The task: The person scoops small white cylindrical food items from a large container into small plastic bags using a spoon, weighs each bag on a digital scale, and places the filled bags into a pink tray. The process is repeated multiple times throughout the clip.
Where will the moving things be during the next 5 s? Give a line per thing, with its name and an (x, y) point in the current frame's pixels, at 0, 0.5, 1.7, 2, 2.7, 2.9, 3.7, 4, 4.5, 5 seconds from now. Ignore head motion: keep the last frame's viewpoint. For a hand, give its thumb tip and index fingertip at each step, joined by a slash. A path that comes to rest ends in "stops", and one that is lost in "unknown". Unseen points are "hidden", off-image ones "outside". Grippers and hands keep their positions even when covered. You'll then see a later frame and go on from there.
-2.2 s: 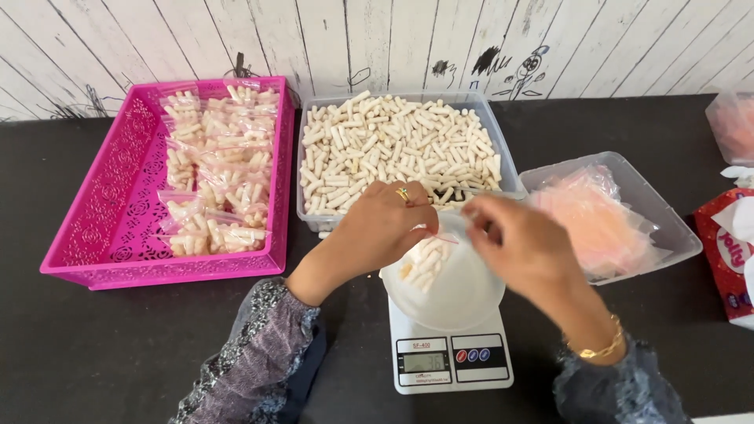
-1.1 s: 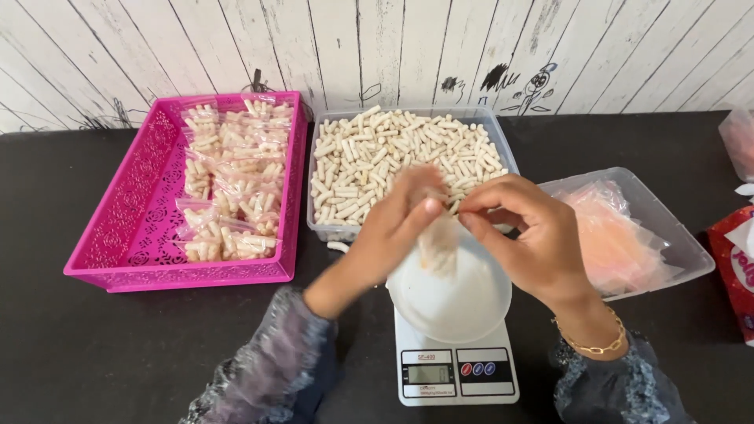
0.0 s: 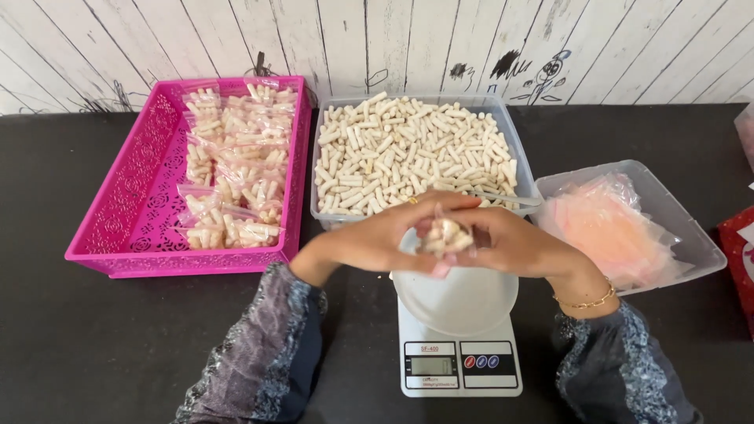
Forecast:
small zip bag filled with white sticks: (447, 237) (433, 207) (439, 228) (441, 228) (427, 236) (346, 205) (203, 150) (208, 148) (201, 142) (201, 142)
left hand: (451, 276)/(478, 206) (462, 205)/(463, 175) (453, 203)/(456, 197) (447, 214)/(447, 206) (428, 225)/(430, 209) (331, 175)/(348, 169) (216, 184)/(214, 165) (209, 171)/(198, 157) (131, 100)/(152, 111) (384, 136)/(393, 123)
right hand: (454, 258)/(435, 233) (472, 203)/(460, 185) (469, 207)/(470, 204) (459, 211)/(463, 202) (440, 228)/(447, 216) (372, 193)/(374, 193) (223, 152)/(224, 155) (234, 154)/(232, 140) (365, 94)/(397, 117) (569, 223)/(565, 205)

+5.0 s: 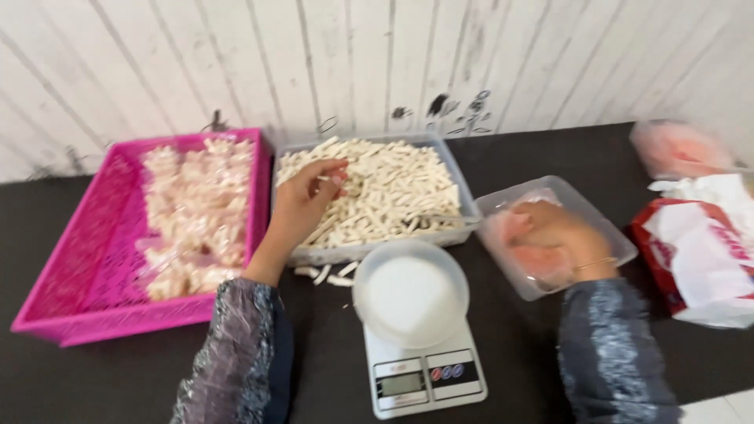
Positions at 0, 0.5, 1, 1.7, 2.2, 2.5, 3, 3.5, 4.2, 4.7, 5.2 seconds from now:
small clear zip bag: hidden (529, 223) (534, 206) (406, 162) (396, 179) (394, 182) (392, 188) (393, 192) (393, 191) (367, 178) (354, 182)
metal spoon: (438, 219) (438, 219) (438, 219) (438, 219) hidden hidden hidden hidden hidden (425, 203) (422, 200)
left hand: (337, 178)/(345, 166) (333, 153)/(344, 138) (342, 147)/(357, 139) (393, 177)/(393, 174) (393, 190)/(403, 185) (384, 189)/(378, 193) (390, 186)/(393, 189) (416, 222)/(406, 152) (422, 212)/(401, 162) (390, 197)/(371, 164) (378, 195)/(357, 168)
right hand: (514, 238)/(509, 223) (530, 216)/(531, 216) (551, 180)/(538, 188) (452, 154)/(475, 116) (398, 195)/(408, 182) (409, 181)/(412, 177) (392, 188)/(394, 178) (407, 183)/(405, 180) (403, 187)/(399, 179) (424, 200)/(429, 199) (442, 203)/(436, 206)

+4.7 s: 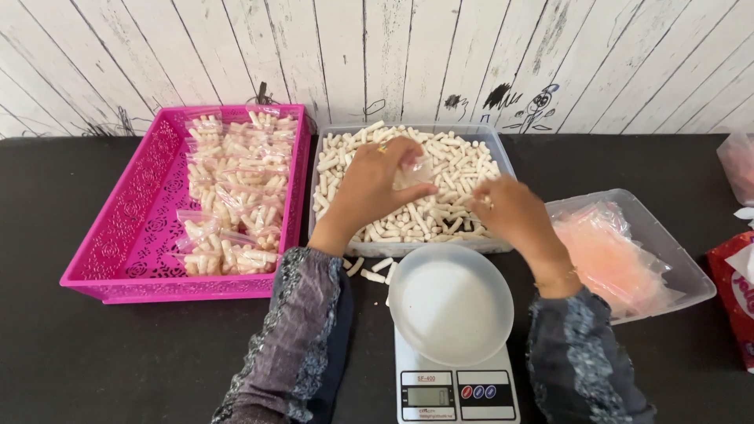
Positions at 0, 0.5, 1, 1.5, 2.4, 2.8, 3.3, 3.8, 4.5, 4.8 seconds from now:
small clear zip bag: (413, 173) (397, 174) (396, 172) (403, 180) (395, 179) (406, 177) (394, 170) (396, 171) (396, 174) (384, 169)
metal spoon: (471, 205) (467, 201) (472, 203) (455, 147) (426, 148) (463, 192) (466, 187) (437, 148) (405, 162) (436, 130)
left hand: (436, 197)/(420, 158) (421, 191)/(402, 159) (417, 182)/(399, 154) (425, 196)/(406, 165) (424, 187)/(400, 159) (423, 187)/(410, 146) (415, 182)/(390, 153) (421, 184)/(395, 148) (423, 186)/(394, 135) (409, 173)/(385, 139)
right hand: (470, 202)/(476, 201) (489, 207)/(481, 208) (481, 209)/(474, 205) (466, 154)/(469, 157) (456, 142)/(452, 146) (483, 193)/(481, 195) (484, 192)/(480, 190) (461, 143)/(461, 153) (422, 155)/(425, 158) (475, 130)/(466, 129)

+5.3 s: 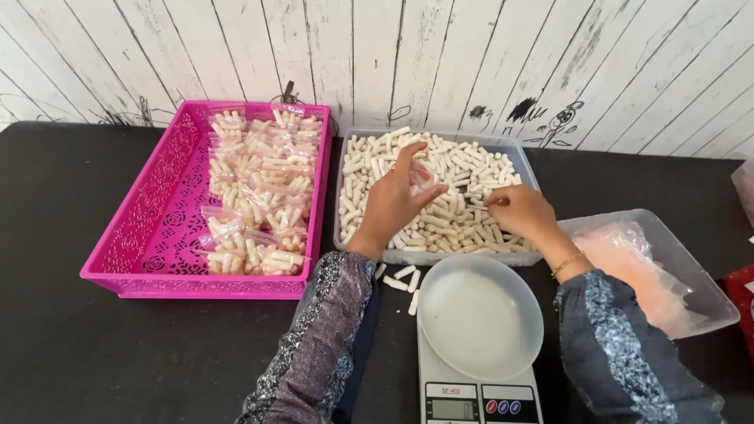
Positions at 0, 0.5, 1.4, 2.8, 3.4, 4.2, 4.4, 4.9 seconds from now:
metal spoon: (483, 203) (490, 187) (491, 158) (443, 171) (469, 142) (488, 197) (494, 189) (457, 170)
right hand: (490, 208)/(484, 207) (522, 196)/(518, 194) (527, 168)/(525, 171) (473, 170)/(472, 171) (505, 156)/(502, 150) (508, 202)/(505, 201) (520, 194)/(519, 195) (486, 159)/(486, 176)

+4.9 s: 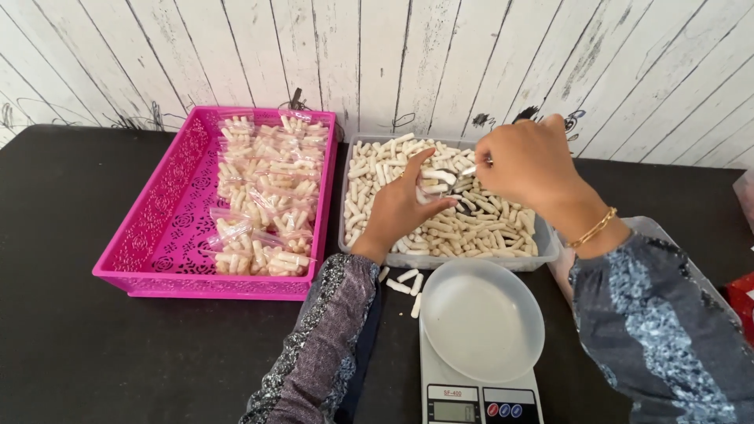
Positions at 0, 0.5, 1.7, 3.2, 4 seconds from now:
right hand: (490, 165)/(490, 182) (499, 184)/(500, 191) (496, 179)/(495, 184) (494, 180)/(488, 184) (496, 187)/(492, 206)

